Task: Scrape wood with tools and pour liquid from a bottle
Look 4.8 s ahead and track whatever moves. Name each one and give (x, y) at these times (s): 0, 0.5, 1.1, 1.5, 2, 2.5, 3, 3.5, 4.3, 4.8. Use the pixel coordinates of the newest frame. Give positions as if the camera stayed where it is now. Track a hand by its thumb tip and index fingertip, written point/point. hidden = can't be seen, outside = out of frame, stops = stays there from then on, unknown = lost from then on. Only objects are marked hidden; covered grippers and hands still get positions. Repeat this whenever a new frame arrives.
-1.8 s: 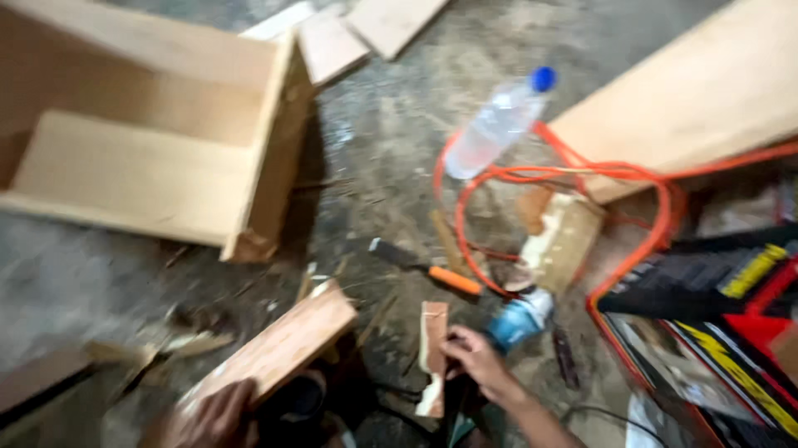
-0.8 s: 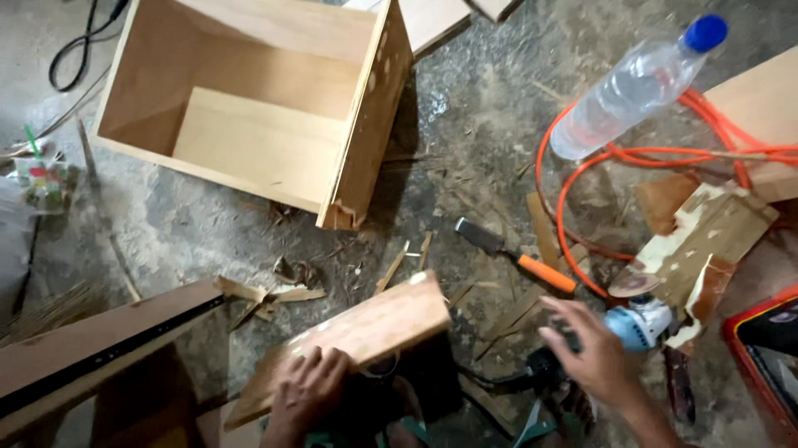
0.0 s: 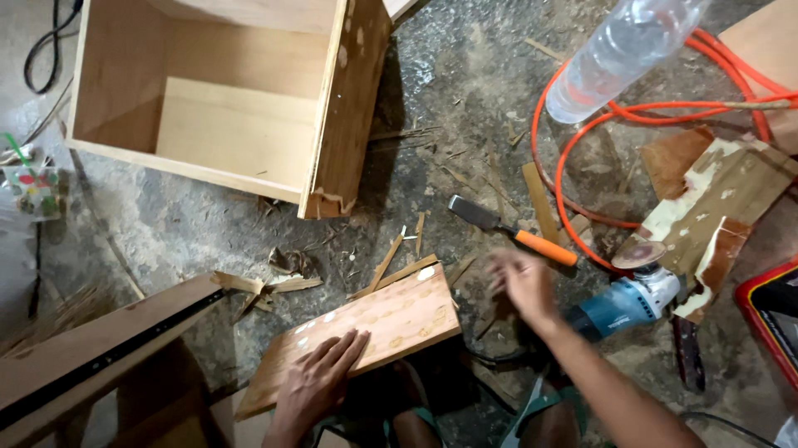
small plywood board: (353, 336) (359, 338) (355, 334) (353, 334) (353, 321) (340, 318) (340, 309) (337, 307) (348, 304) (349, 309)
orange-handled chisel: (514, 231) (514, 231) (514, 231) (498, 228) (514, 257) (478, 278) (479, 268) (476, 271) (691, 372) outside
left hand: (339, 375)/(365, 334) (353, 393)/(365, 348) (389, 396)/(369, 354) (389, 378)/(384, 328) (393, 348)/(404, 321) (387, 343)/(391, 306) (391, 332)/(392, 300) (386, 329)/(390, 296) (388, 345)/(405, 297) (386, 348)/(399, 297)
right hand: (496, 258)/(488, 256) (488, 311)/(479, 323) (490, 304)/(481, 302) (512, 259)/(511, 229) (525, 277)/(518, 258) (490, 292)/(480, 281) (495, 284)/(479, 273) (499, 292)/(482, 270) (691, 390)/(693, 365) (675, 383)/(704, 358)

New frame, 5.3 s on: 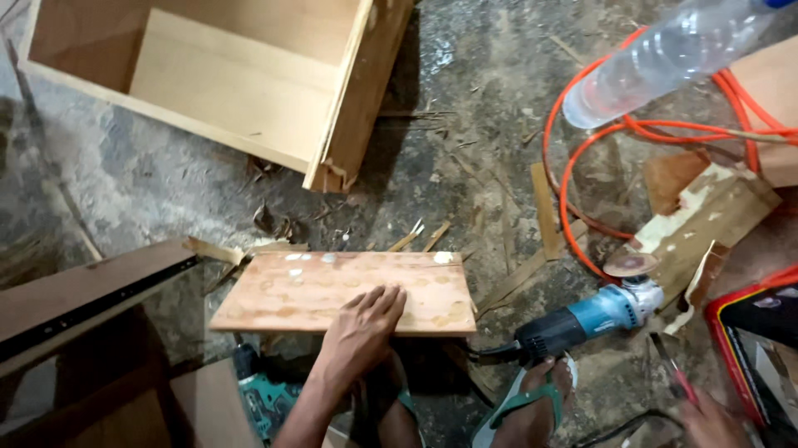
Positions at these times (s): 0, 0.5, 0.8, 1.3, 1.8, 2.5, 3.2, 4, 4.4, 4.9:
red and black utility knife: (680, 377) (545, 311) (478, 283) (482, 275) (478, 272) (495, 263) (506, 238) stops
clear plastic bottle with blue cap: (667, 60) (667, 60) (667, 60) (667, 60) (667, 60) (667, 60) (650, 60) (557, 269) (552, 279) (579, 254)
left hand: (382, 338)/(403, 292) (385, 334)/(399, 296) (389, 339)/(397, 296) (389, 337)/(397, 290) (389, 336)/(397, 289) (387, 347)/(396, 300) (381, 345)/(398, 308) (378, 337)/(389, 309) stops
right hand: (678, 400)/(678, 385) (551, 317)/(542, 304) (488, 293)/(500, 290) (490, 285)/(503, 280) (487, 278)/(497, 274) (498, 270)/(493, 272) (608, 81)/(706, 57) (563, 300)/(539, 234) (576, 307)/(525, 256) (574, 292)/(530, 235)

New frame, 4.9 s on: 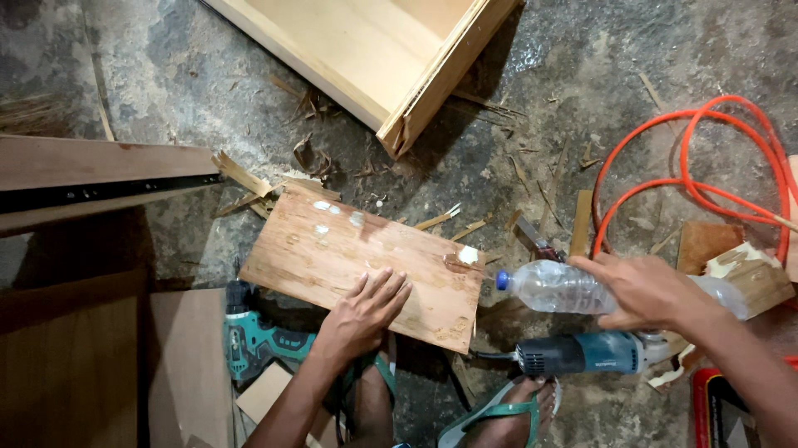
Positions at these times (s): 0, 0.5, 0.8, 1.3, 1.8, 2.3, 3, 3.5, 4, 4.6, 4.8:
small plywood board: (365, 269) (366, 261) (369, 257) (377, 260) (369, 258) (375, 256) (372, 253) stops
red and black utility knife: (536, 241) (536, 241) (536, 241) (536, 241) (557, 266) (514, 286) (512, 280) (510, 282) (512, 274) (521, 268) (544, 261)
clear plastic bottle with blue cap: (611, 290) (711, 199) (772, 146) (744, 139) (735, 138) stops
left hand: (379, 323)/(410, 287) (383, 321)/(415, 282) (385, 309)/(420, 276) (383, 309)/(420, 276) (377, 312)/(416, 275) (381, 308)/(418, 273) (384, 307)/(417, 268) stops
right hand: (599, 324)/(571, 258) (670, 238)/(721, 168) (699, 162)/outside (684, 145)/(790, 138) (556, 284)/(578, 266) (528, 296)/(528, 291) (519, 289)/(532, 289) (515, 288)/(520, 281) (519, 282)/(510, 288) (513, 279)/(518, 284) (529, 269)/(541, 253)

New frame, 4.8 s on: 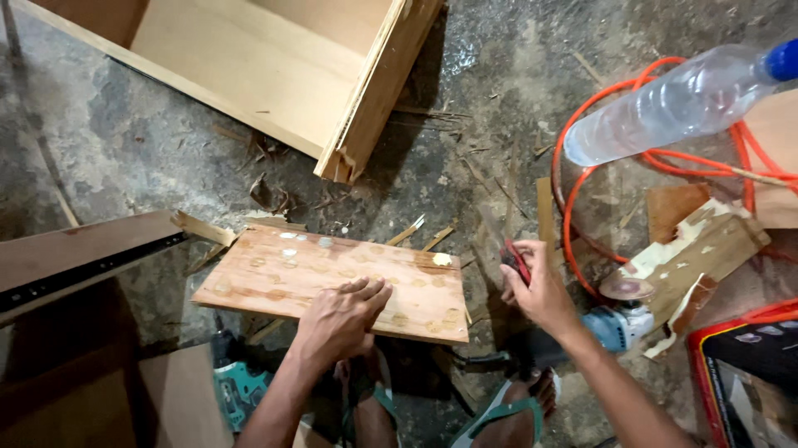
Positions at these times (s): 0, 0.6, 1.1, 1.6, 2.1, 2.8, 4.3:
red and black utility knife: (514, 259) (526, 269) (526, 282) (445, 302) (473, 293) (470, 296) (459, 280)
left hand: (366, 331)/(390, 289) (366, 331)/(389, 292) (367, 346)/(387, 308) (460, 336)/(463, 350) (482, 326)/(461, 318) (477, 320)/(471, 337) (463, 311)/(464, 328)
right hand: (500, 270)/(510, 251) (520, 271)/(527, 260) (520, 271)/(535, 267) (456, 281)/(460, 286) (490, 253)/(480, 282) (487, 268)/(498, 269) (460, 285)/(467, 279)

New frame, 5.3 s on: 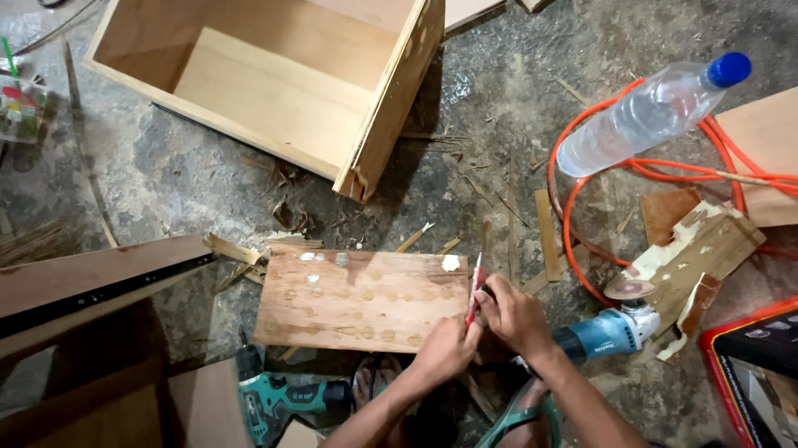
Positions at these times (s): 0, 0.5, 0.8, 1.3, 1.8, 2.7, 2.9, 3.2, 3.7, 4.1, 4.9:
small plywood board: (362, 300) (362, 300) (366, 302) (365, 301) (359, 292) (359, 278) (360, 274) (359, 277) (357, 277) (366, 291) (369, 290)
red and black utility knife: (475, 289) (481, 288) (510, 283) (475, 289) (482, 278) (479, 269) (484, 261) (488, 265) (484, 269) (523, 260) (533, 264)
left hand: (478, 321)/(472, 341) (489, 326)/(481, 325) (450, 379)/(436, 317) (407, 339)/(416, 292) (414, 325)/(423, 285) (420, 317)/(422, 279) (419, 314)/(423, 279) (421, 324)/(424, 285) (423, 324)/(424, 282) (417, 343)/(422, 297) (375, 250)/(361, 227)
right hand: (478, 295)/(484, 303) (487, 287)/(480, 301) (495, 288)/(493, 273) (480, 295)/(488, 283) (488, 283)/(490, 274) (482, 273)/(487, 265) (484, 259)/(493, 284) (492, 266)/(499, 273) (491, 272)/(494, 273) (509, 261)/(515, 270) (459, 317)/(461, 308)

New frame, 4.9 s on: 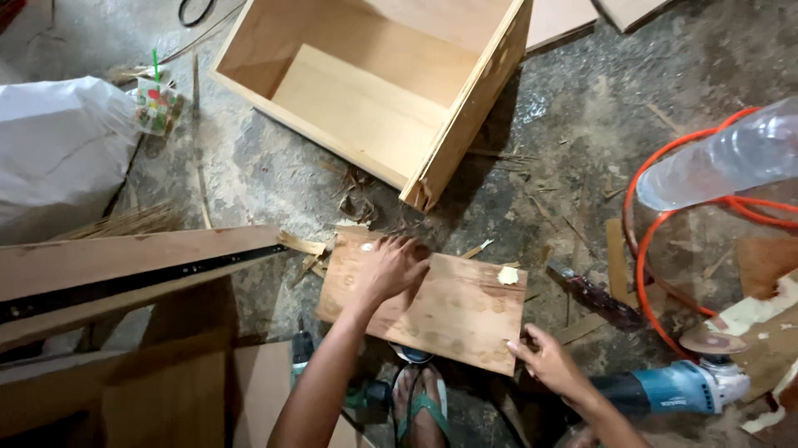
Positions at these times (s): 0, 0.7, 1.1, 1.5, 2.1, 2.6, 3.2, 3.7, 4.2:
small plywood board: (421, 300) (432, 281) (433, 280) (433, 283) (435, 302) (416, 292) stops
red and black utility knife: (596, 299) (596, 299) (593, 297) (587, 290) (616, 301) (593, 320) (588, 303) stops
left hand: (433, 262)/(422, 239) (437, 278)/(433, 268) (463, 293)/(447, 275) (472, 292)/(464, 285) (458, 303)/(454, 275) (433, 305)/(430, 292) (432, 301)/(430, 290) (424, 297)/(431, 290) (425, 291)/(431, 290)
right hand: (510, 342)/(513, 333) (555, 317)/(556, 301) (587, 312)/(598, 280) (582, 301)/(594, 279) (611, 303)/(607, 291) (615, 336)/(596, 310) (617, 316)/(564, 293) (617, 315)/(563, 295) (613, 310)/(561, 293)

